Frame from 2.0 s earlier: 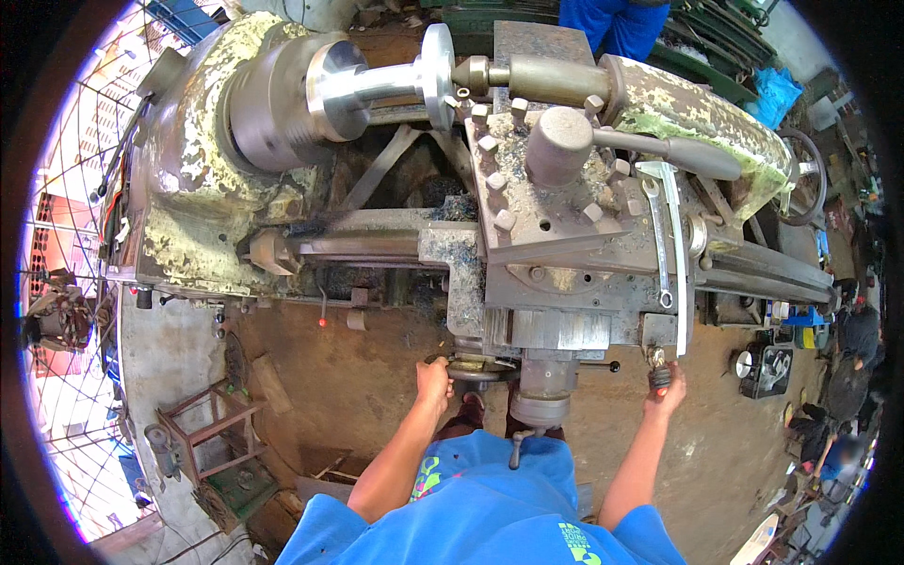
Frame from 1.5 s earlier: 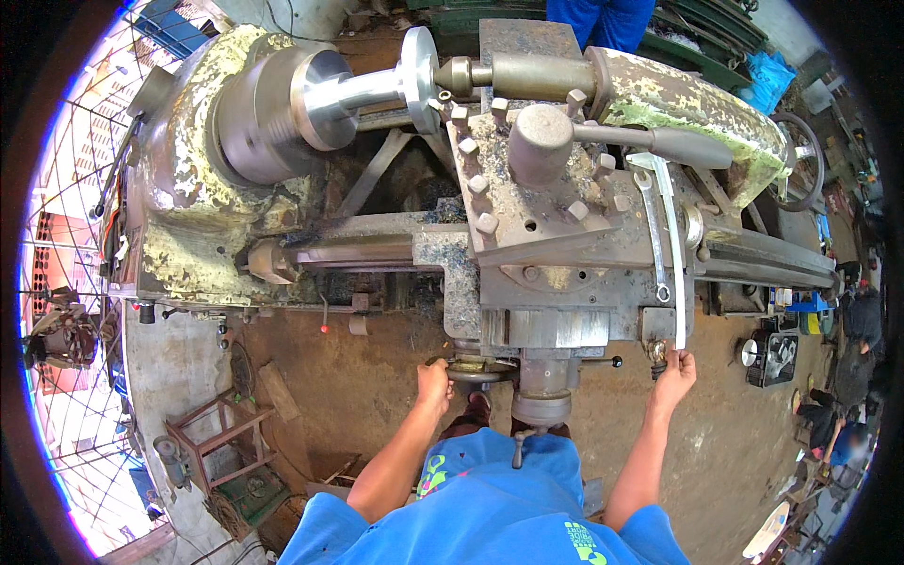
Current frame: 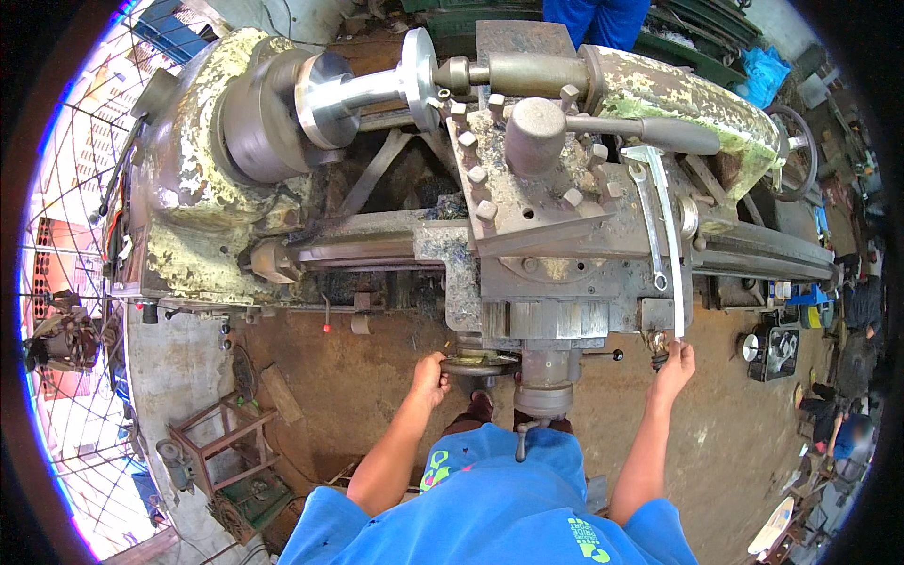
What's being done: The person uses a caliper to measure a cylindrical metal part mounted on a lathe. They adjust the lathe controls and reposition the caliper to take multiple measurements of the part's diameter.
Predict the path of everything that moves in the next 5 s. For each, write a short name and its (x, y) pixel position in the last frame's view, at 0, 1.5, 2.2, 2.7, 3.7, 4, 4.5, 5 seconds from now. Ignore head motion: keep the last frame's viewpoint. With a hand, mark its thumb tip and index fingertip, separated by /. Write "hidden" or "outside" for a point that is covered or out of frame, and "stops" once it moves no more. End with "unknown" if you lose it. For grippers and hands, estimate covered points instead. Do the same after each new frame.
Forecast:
left hand: (442, 355)/(441, 362) (438, 354)/(445, 352) (439, 353)/(445, 351) (441, 357)/(443, 353) (462, 355)/(442, 351) (469, 357)/(430, 370) (450, 358)/(447, 362) (448, 358)/(440, 360)
right hand: (673, 340)/(671, 347) (530, 407)/(577, 366) (538, 409)/(573, 364) (542, 405)/(565, 360) (554, 405)/(560, 362) (585, 364)/(577, 355) (625, 351)/(616, 354) (620, 349)/(611, 354)

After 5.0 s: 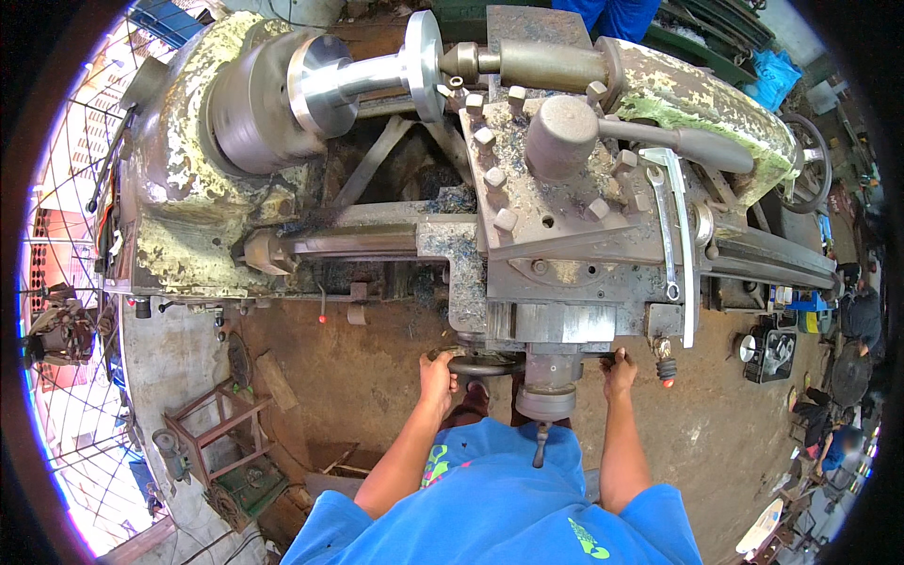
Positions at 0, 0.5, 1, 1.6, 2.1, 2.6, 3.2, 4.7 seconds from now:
left hand: (448, 354)/(438, 355) (440, 350)/(437, 352) (457, 348)/(441, 355) (459, 348)/(443, 354) (458, 346)/(437, 352) (472, 364)/(425, 349) stops
right hand: (621, 348)/(612, 352) (603, 339)/(596, 344) (689, 344)/(685, 341) (678, 324)/(684, 320) stops

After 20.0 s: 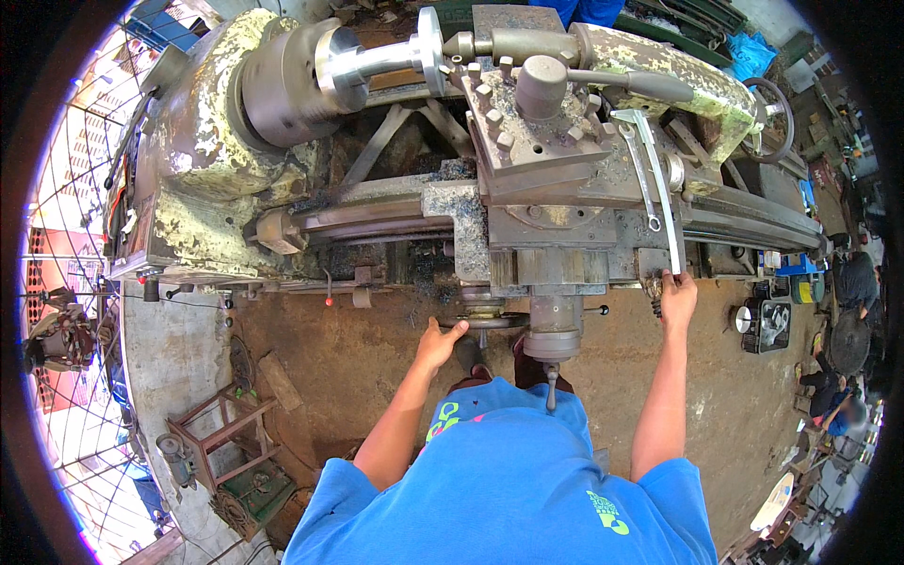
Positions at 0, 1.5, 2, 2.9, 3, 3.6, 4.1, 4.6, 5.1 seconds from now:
right hand: (666, 271)/(669, 277) (666, 271)/(667, 277) (676, 281)/(673, 287) (605, 308)/(598, 310) (607, 309)/(600, 310) (610, 313)/(603, 310) (619, 306)/(609, 308) (668, 301)/(662, 299) (664, 276)/(667, 287)

